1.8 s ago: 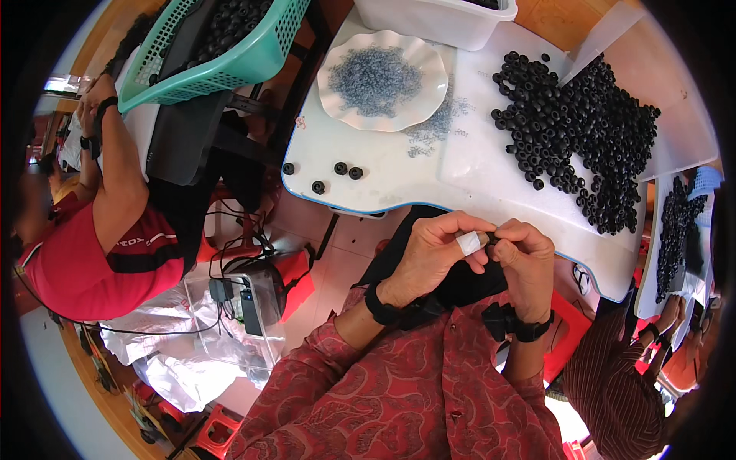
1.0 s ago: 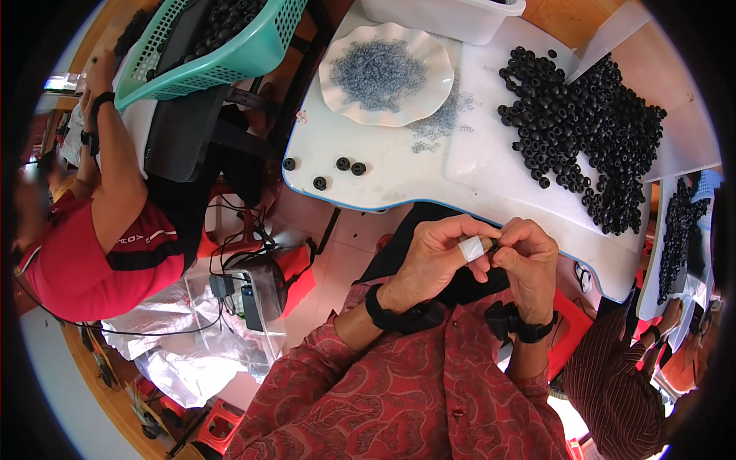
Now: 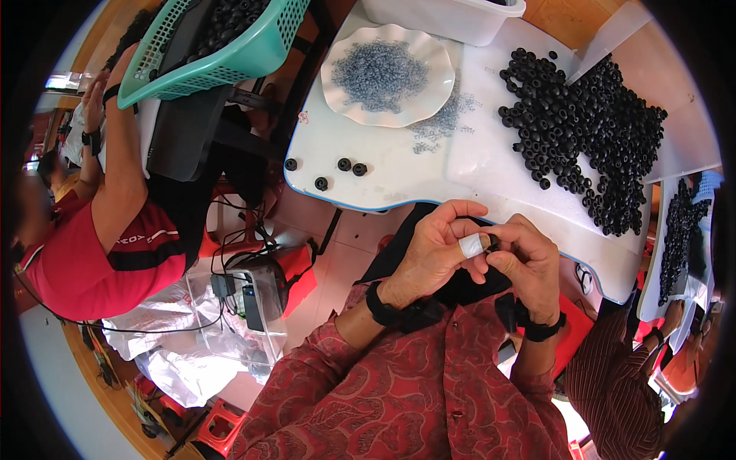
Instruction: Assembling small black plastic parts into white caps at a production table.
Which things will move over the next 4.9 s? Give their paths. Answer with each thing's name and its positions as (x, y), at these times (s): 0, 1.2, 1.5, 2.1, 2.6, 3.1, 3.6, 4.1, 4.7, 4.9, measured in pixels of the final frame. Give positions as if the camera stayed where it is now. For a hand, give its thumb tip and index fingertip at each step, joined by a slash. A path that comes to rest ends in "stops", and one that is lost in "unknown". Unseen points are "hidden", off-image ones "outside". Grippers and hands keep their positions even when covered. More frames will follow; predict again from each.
black round plastic cap: (492, 242) (497, 235) (499, 231) (498, 233) (492, 236) (488, 233) (488, 230) (491, 229) (498, 233) (506, 235)
left hand: (481, 234)/(484, 209) (494, 259)/(499, 215) (498, 259)/(503, 212) (489, 239)/(502, 209) (484, 239)/(502, 212) (480, 237)/(500, 213) (479, 234)/(498, 211) (490, 253)/(495, 208) (497, 256)/(503, 207) (495, 263)/(507, 211)
right hand: (487, 259)/(487, 230) (491, 246)/(496, 230) (495, 243)/(499, 226) (492, 246)/(497, 221) (486, 250)/(489, 223) (481, 247)/(484, 224) (482, 243)/(481, 218) (485, 239)/(488, 218) (494, 242)/(496, 218) (499, 242)/(503, 218)

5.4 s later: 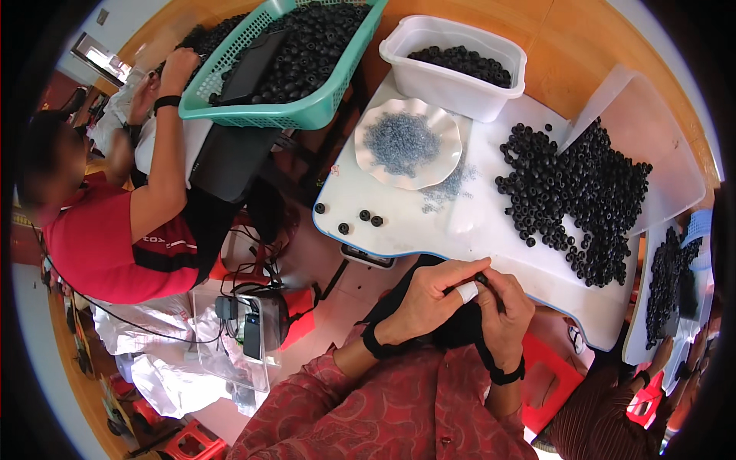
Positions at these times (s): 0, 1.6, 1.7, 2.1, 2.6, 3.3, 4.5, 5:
left hand: (469, 288)/(485, 261) (459, 138)/(466, 134) (462, 157)/(468, 152) (467, 245)/(475, 234) (464, 246)/(472, 236) (488, 264)/(498, 251) (508, 255)/(517, 242) (500, 263)/(508, 251)
right hand: (479, 288)/(487, 270) (495, 305)/(494, 301) (495, 305)/(494, 301) (492, 306)/(491, 304) (510, 292)/(512, 288) (554, 242)/(560, 228) (558, 231)/(562, 227) (536, 265)/(540, 256)

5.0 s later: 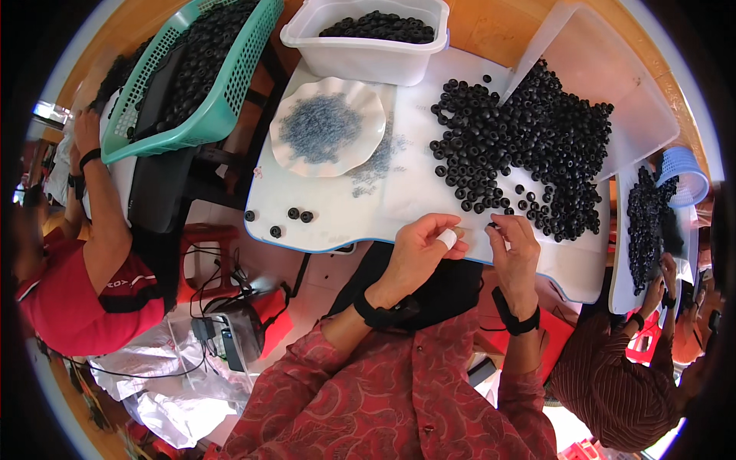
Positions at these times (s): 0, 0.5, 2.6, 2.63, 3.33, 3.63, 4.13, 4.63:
black round plastic cap: (493, 225) (456, 232) (378, 233) (377, 234) (367, 226) (377, 232) (384, 236) (391, 238)
left hand: (451, 235)/(459, 219) (437, 247)/(445, 234) (367, 235)/(378, 221) (366, 235)/(377, 221) (356, 230)/(366, 212) (368, 237)/(377, 219) (376, 241)/(386, 223) (380, 242)/(392, 227)
right hand: (494, 230)/(497, 219) (458, 239)/(461, 225) (386, 196)/(385, 186) (386, 196)/(385, 186) (396, 231)/(400, 232) (391, 237)/(396, 237) (395, 238)/(401, 238) (400, 242)/(401, 241)

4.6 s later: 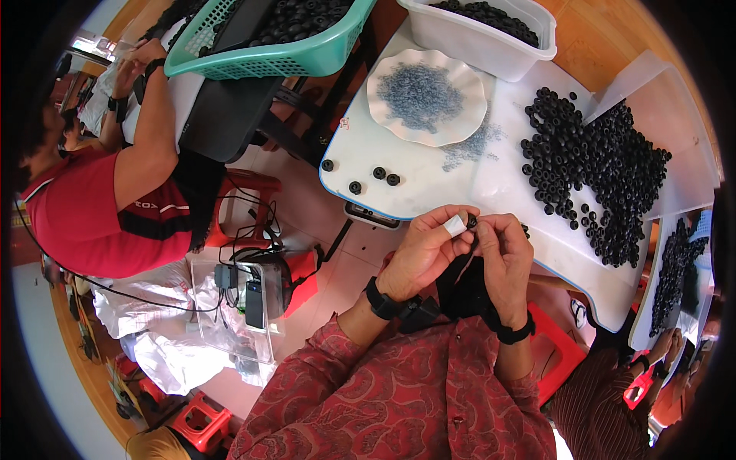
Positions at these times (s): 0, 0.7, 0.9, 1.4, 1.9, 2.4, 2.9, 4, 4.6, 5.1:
black round plastic cap: (471, 221) (478, 228) (482, 229) (482, 231) (495, 234) (501, 235) stops
small black plastic insert: (527, 235) (527, 234) (527, 234) (527, 234) (524, 242) (520, 241) (515, 239) stops
left hand: (462, 223)/(474, 210) (469, 229)/(481, 219) (472, 229)/(485, 221) (473, 230)/(485, 223) (484, 233)/(497, 225) (489, 231)/(505, 224) stops
right hand: (482, 227)/(482, 227) (492, 241)/(493, 232) (526, 241)/(531, 233) (529, 237)/(533, 227) (529, 245)/(524, 232) (526, 246)/(522, 230) (516, 244)/(516, 235) (507, 244)/(512, 231) (511, 244)/(515, 238) (509, 243)/(516, 239)

